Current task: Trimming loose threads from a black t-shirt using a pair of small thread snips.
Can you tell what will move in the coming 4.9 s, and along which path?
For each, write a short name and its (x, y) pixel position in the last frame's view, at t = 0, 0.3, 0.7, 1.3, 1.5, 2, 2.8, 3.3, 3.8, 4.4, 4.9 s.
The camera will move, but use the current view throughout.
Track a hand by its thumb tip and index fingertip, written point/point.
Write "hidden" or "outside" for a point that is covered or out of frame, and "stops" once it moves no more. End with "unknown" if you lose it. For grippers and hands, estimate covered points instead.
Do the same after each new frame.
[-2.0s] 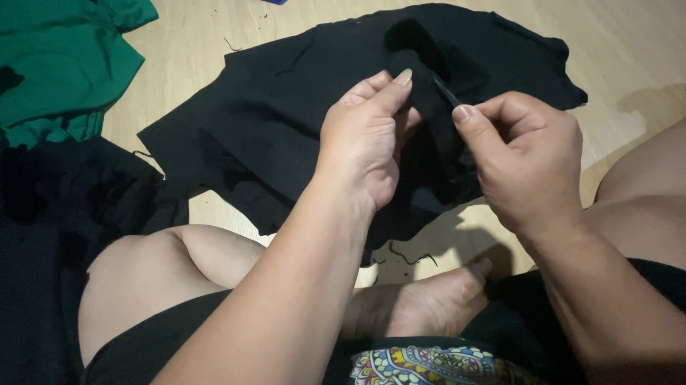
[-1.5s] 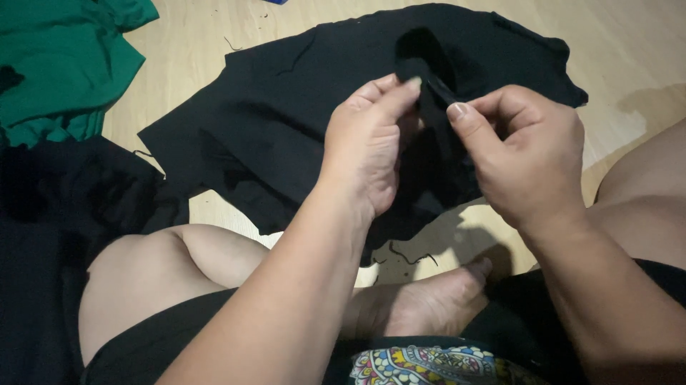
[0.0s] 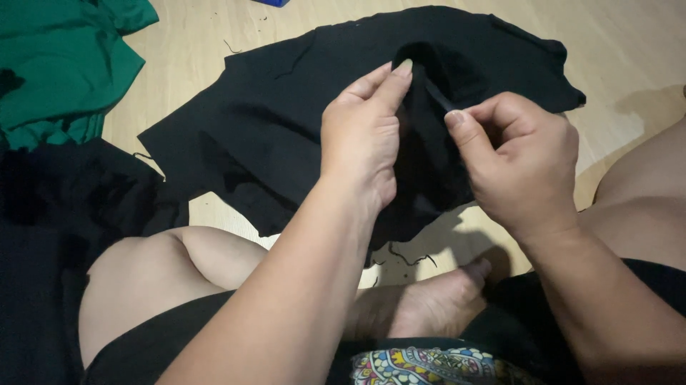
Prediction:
black t-shirt with teal logo: (311, 120) (311, 120) (312, 120) (310, 118) (308, 118) (386, 121) (360, 129) (380, 145) (371, 127) (367, 124) (360, 127)
small black thread snips: (443, 101) (448, 104) (445, 96) (475, 89) (474, 91) (501, 77) (515, 32) (509, 29) (530, 21) (467, 107) (547, 54)
left hand: (403, 74)/(399, 67) (400, 79)/(408, 75) (404, 83)/(410, 81) (396, 79)/(404, 74) (395, 79)/(396, 77) (360, 84)/(372, 79) (349, 68)/(361, 97) (429, 108)/(400, 63) (340, 39)/(351, 44) (273, 31)/(306, 38) (304, 63)/(309, 69)
right hand: (457, 119)/(462, 128) (457, 118)/(461, 126) (457, 112)/(460, 123) (466, 108)/(473, 114) (457, 114)/(452, 101) (469, 94)/(464, 89) (472, 47)/(482, 56) (460, 72)/(460, 59) (477, 54)/(482, 44) (437, 129)/(437, 123) (524, 31)/(502, 36)

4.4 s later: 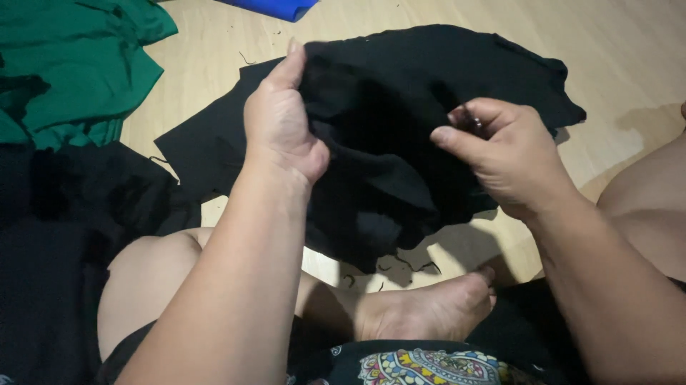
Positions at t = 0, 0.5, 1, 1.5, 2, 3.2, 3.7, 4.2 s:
black t-shirt with teal logo: (375, 134) (368, 136) (395, 134) (309, 142) (410, 151) (382, 135) (370, 134) (373, 131)
small black thread snips: (472, 118) (546, 66) (558, 63) (506, 77) (503, 73) (506, 83) (525, 91) (537, 85)
left hand: (289, 48)/(319, 55) (317, 77)/(321, 83) (369, 87)/(372, 78) (427, 93)/(441, 78) (379, 80)/(395, 79) (364, 166)/(328, 118) (266, 104)/(272, 89) (370, 159)/(329, 137)
right hand: (443, 138)/(442, 133) (523, 46)/(502, 50) (548, 32)/(531, 38) (479, 62)/(475, 48) (452, 104)/(459, 73) (467, 105)/(461, 94) (503, 118)/(495, 103) (503, 110)/(497, 99)

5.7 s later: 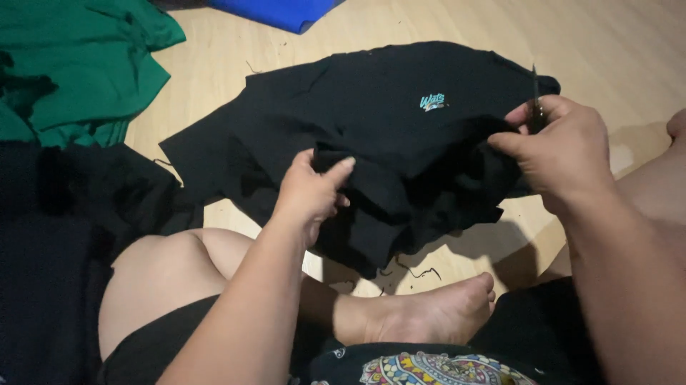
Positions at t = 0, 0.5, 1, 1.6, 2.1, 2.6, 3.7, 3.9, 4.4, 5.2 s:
black t-shirt with teal logo: (375, 144) (373, 145) (334, 133) stops
small black thread snips: (535, 107) (509, 110) (418, 125) (475, 77) (423, 131) (448, 99) (409, 132) (374, 122) (369, 122) (352, 118)
left hand: (347, 164)/(321, 154) (322, 120)/(304, 111) (380, 94)/(386, 88) (420, 161)/(429, 168) (311, 82)/(331, 86) (397, 119)/(413, 148) (407, 176)/(404, 154) (387, 154)/(396, 145) (400, 147)/(407, 133) (381, 144)/(373, 132)
right hand: (499, 141)/(508, 130) (482, 140)/(480, 135) (401, 158)/(403, 149) (444, 100)/(449, 96) (405, 126)/(409, 136) (424, 99)/(428, 103) (407, 123)/(400, 110) (409, 129)/(402, 122) (414, 116)/(405, 106) (417, 139)/(408, 138)

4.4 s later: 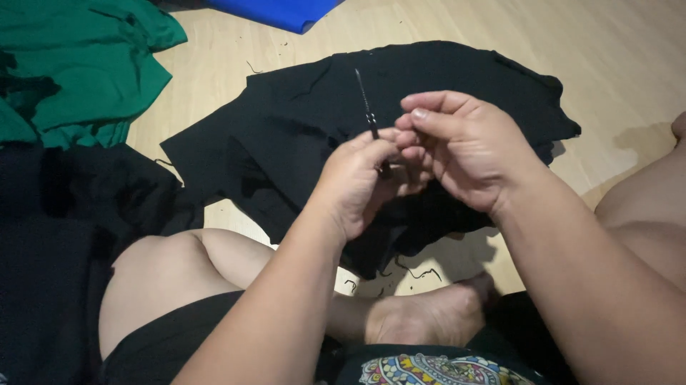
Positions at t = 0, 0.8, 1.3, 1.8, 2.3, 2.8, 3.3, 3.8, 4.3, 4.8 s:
black t-shirt with teal logo: (332, 128) (332, 128) (332, 128) (332, 128) (332, 128) (332, 128) (332, 128) (332, 128) (380, 145) (362, 150)
small black thread snips: (371, 120) (354, 116) (370, 121) (370, 118) (411, 109) (460, 107) (450, 113) (486, 103) (466, 159) (528, 85)
left hand: (402, 145)/(409, 131) (383, 141)/(375, 130) (396, 141)/(394, 138) (391, 138)/(395, 136) (432, 133)/(435, 127) (476, 132)/(482, 126) (464, 132)/(466, 144) (435, 203)/(401, 145) (381, 195)/(356, 167) (337, 187)/(341, 173)
right hand: (416, 114)/(407, 103) (420, 137)/(410, 136) (433, 104)/(440, 115) (479, 104)/(468, 97) (498, 135)/(480, 126) (591, 162)/(584, 144) (497, 165)/(492, 139) (483, 102)/(477, 104) (472, 190)/(477, 173) (524, 103)/(516, 101)

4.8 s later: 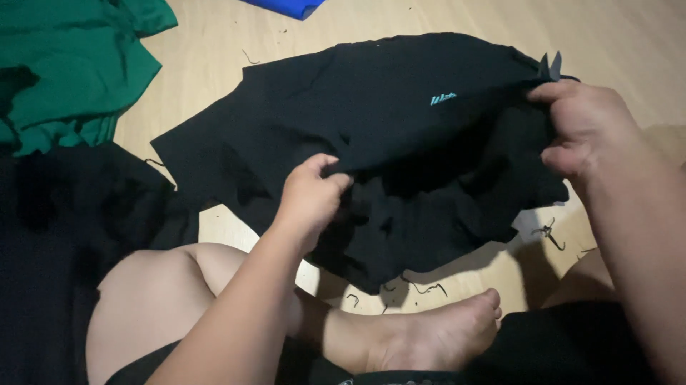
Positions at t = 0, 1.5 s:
black t-shirt with teal logo: (370, 150) (384, 147)
left hand: (342, 183)/(346, 168) (368, 210)/(370, 183)
right hand: (544, 93)/(534, 90) (480, 156)/(510, 118)

